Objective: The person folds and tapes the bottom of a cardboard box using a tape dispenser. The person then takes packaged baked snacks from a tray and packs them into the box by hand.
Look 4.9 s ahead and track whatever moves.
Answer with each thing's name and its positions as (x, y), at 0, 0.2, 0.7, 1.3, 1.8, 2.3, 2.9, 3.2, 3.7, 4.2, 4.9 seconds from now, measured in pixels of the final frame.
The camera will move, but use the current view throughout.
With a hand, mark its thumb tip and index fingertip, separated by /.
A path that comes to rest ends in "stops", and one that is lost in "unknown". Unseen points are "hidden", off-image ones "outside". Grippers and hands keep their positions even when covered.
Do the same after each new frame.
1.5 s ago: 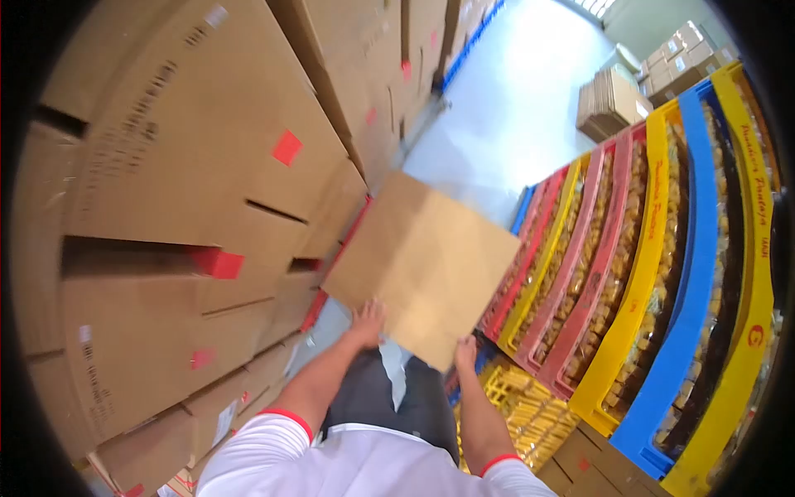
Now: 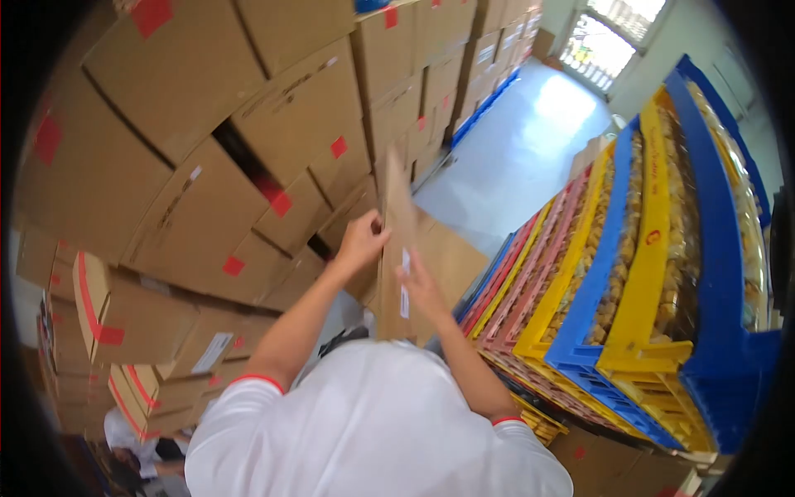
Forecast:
brown cardboard box: (397, 248) (403, 260) (401, 242) (419, 238) (397, 222) (397, 226) (411, 236) (408, 232) (405, 240) stops
left hand: (390, 229)/(378, 228) (392, 250)/(379, 249) (412, 246)/(396, 216) (375, 245)/(389, 203) (365, 256)/(360, 216) (367, 227)/(345, 185) (380, 263)/(390, 232) (415, 251)/(420, 215) (388, 217)/(381, 194) stops
right hand: (398, 270)/(412, 248) (385, 273)/(402, 248) (408, 276)/(417, 257) (457, 269)/(468, 266) (440, 219)/(446, 197) (398, 247)/(406, 256) (397, 247)/(400, 227) (436, 230)/(450, 204) (408, 277)/(420, 250) (438, 241)/(460, 221) outside

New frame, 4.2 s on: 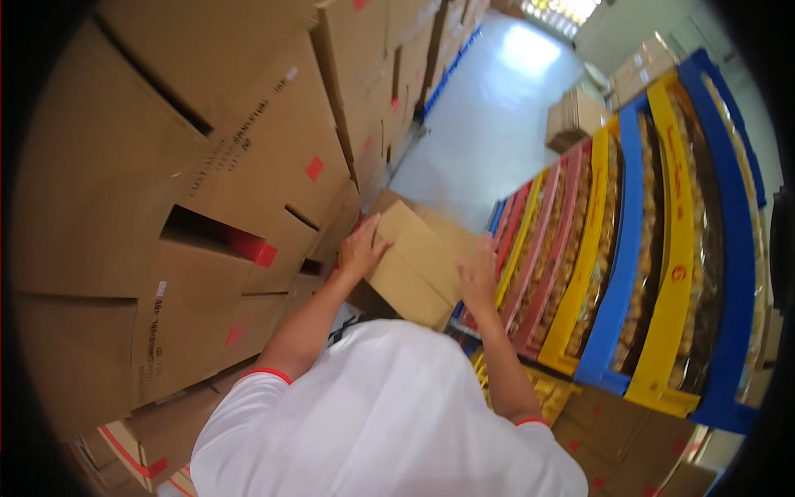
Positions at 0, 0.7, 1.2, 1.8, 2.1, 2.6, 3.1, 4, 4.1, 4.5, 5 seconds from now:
blue tape dispenser: hidden outside (432, 13) (487, 254) (451, 182) (406, 172) (500, 259) (445, 299) (443, 297) (436, 291) (397, 247)
left hand: (389, 240)/(376, 213) (388, 240)/(370, 215) (386, 241)/(374, 213) (389, 235)/(378, 210) (390, 235)/(376, 210) (389, 236)/(380, 209) (399, 242)/(383, 212) (419, 272)/(418, 282) (421, 273)/(420, 287) (418, 268)/(422, 276) (375, 219)/(367, 222)
right hand: (452, 264)/(472, 238) outside (430, 26)/(432, 18) (484, 248)/(504, 240) (437, 187)/(463, 174) (399, 176)/(418, 164) (500, 252)/(510, 253) (444, 309)/(451, 280) (443, 309)/(448, 280) (438, 306)/(441, 272) (400, 266)/(395, 230)

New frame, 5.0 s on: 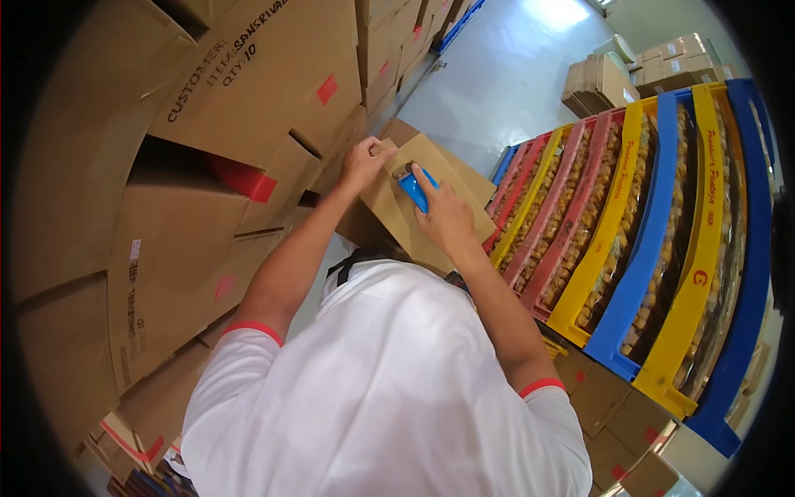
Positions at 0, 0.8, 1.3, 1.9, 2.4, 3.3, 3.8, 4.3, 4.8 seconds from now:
brown cardboard box: (422, 205) (424, 204) (439, 203) (457, 217) (445, 234) (439, 226) (416, 214) (423, 216) (423, 216)
blue tape dispenser: (416, 185) (442, 223) (477, 272) (473, 260) (510, 242) (521, 176) (505, 244) (505, 238) (484, 216)
left hand: (392, 152)/(382, 154) (396, 146)/(394, 150) (454, 268)/(471, 227) (456, 268)/(480, 250) (458, 209)/(428, 185) (462, 197)/(434, 188) (423, 164)/(395, 165) (453, 185)/(448, 184) (457, 141)/(453, 149)
right hand: (420, 207)/(419, 167) (445, 237)/(445, 207) (480, 288)/(483, 257) (471, 277)/(469, 255) (520, 242)/(515, 239) (508, 180)/(533, 177) (494, 249)/(528, 244) (491, 245)/(529, 236) (478, 241)/(500, 202)

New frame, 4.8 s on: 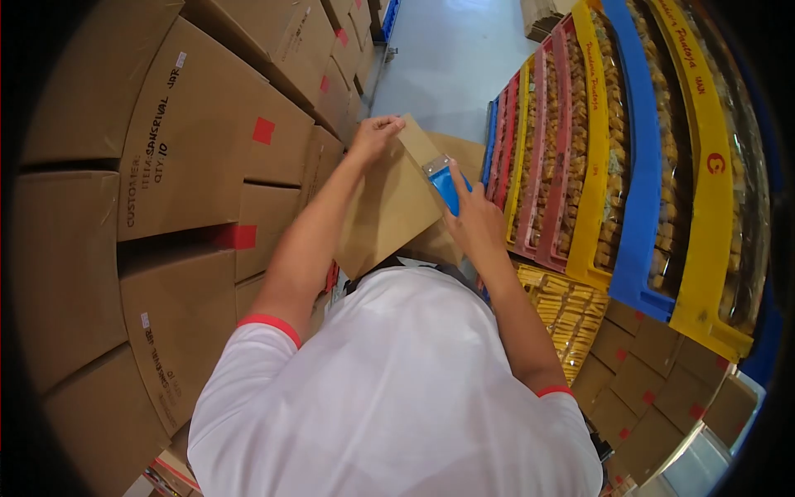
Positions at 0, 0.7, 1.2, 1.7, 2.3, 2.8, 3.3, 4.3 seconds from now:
brown cardboard box: (383, 209) (377, 203) (381, 205) (386, 206) (398, 197) (401, 195) (404, 192) (376, 201)
blue tape dispenser: (446, 184) (431, 164) (429, 166) (483, 240) (468, 225) (484, 212) (460, 148) (450, 174)
left hand: (400, 121)/(400, 130) (400, 118)/(397, 127) (402, 110)/(415, 126) (414, 115)/(416, 126) (460, 214)/(465, 177) (452, 203)/(464, 168) (449, 199)/(457, 156) (388, 147)/(391, 149)
right hand: (451, 211)/(456, 164) (435, 185)/(437, 144) (433, 190)/(433, 147) (483, 259)/(487, 219) (468, 239)/(467, 208) (491, 210)/(488, 208) (455, 140)/(456, 147) (445, 182)/(465, 161)

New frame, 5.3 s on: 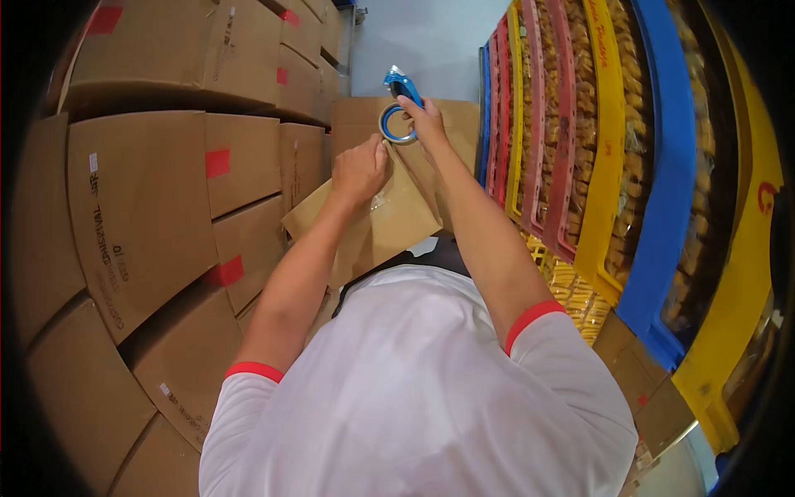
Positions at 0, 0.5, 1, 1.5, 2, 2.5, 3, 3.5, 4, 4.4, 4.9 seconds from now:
brown cardboard box: (366, 217) (376, 221) (370, 204) (371, 227) (359, 216) (358, 212) (343, 219) (343, 219) (339, 217) (338, 219) (349, 222)
blue tape dispenser: (401, 107) (478, 204) (463, 190) (401, 122) (456, 146) (443, 187) (427, 203) (399, 168) (396, 167) (394, 169) (477, 247)
left hand: (382, 144)/(378, 147) (422, 192)/(421, 151) (309, 189)/(307, 209) (365, 228)/(336, 176) (352, 233)/(306, 183) (352, 229)/(307, 179) (394, 164)/(406, 166) (352, 114)/(352, 114) (360, 123)/(355, 121) (348, 99)/(371, 117) (368, 107)/(375, 115)
right hand: (400, 98)/(406, 102) (480, 199)/(477, 195) (476, 183)/(455, 186) (395, 140)/(421, 105) (440, 164)/(477, 134) (436, 200)/(469, 170) (433, 216)/(457, 176) (410, 192)/(400, 143) (408, 190)/(396, 145) (408, 193)/(394, 148) (478, 266)/(478, 224)

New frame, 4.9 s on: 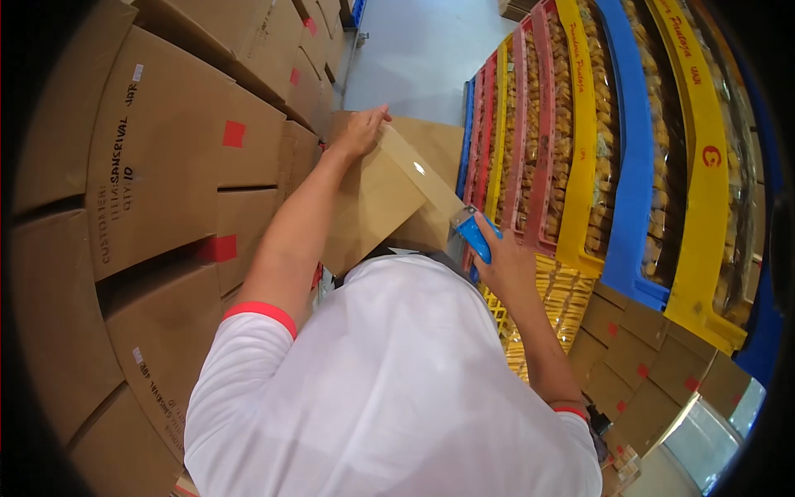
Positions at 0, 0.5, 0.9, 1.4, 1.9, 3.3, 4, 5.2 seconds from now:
brown cardboard box: (363, 201) (373, 194) (376, 189) (386, 191) (359, 191) (367, 185) (350, 193) (325, 249)
blue tape dispenser: (475, 234) (450, 209) (474, 204) (428, 140) (406, 176) (408, 117) (485, 159) outside
left hand: (384, 108)/(385, 119) (439, 197)/(439, 156) (431, 189)/(439, 147) (431, 199)/(443, 147) (353, 138)/(352, 143) (379, 126)/(375, 129) (425, 193)/(415, 171) (326, 201)/(283, 188)
right hand: (475, 252)/(477, 212) (452, 225)/(450, 195) (481, 201)/(478, 199) (427, 133)/(428, 139) (412, 193)/(423, 159) (408, 110)/(410, 113) (492, 160)/(489, 154) outside

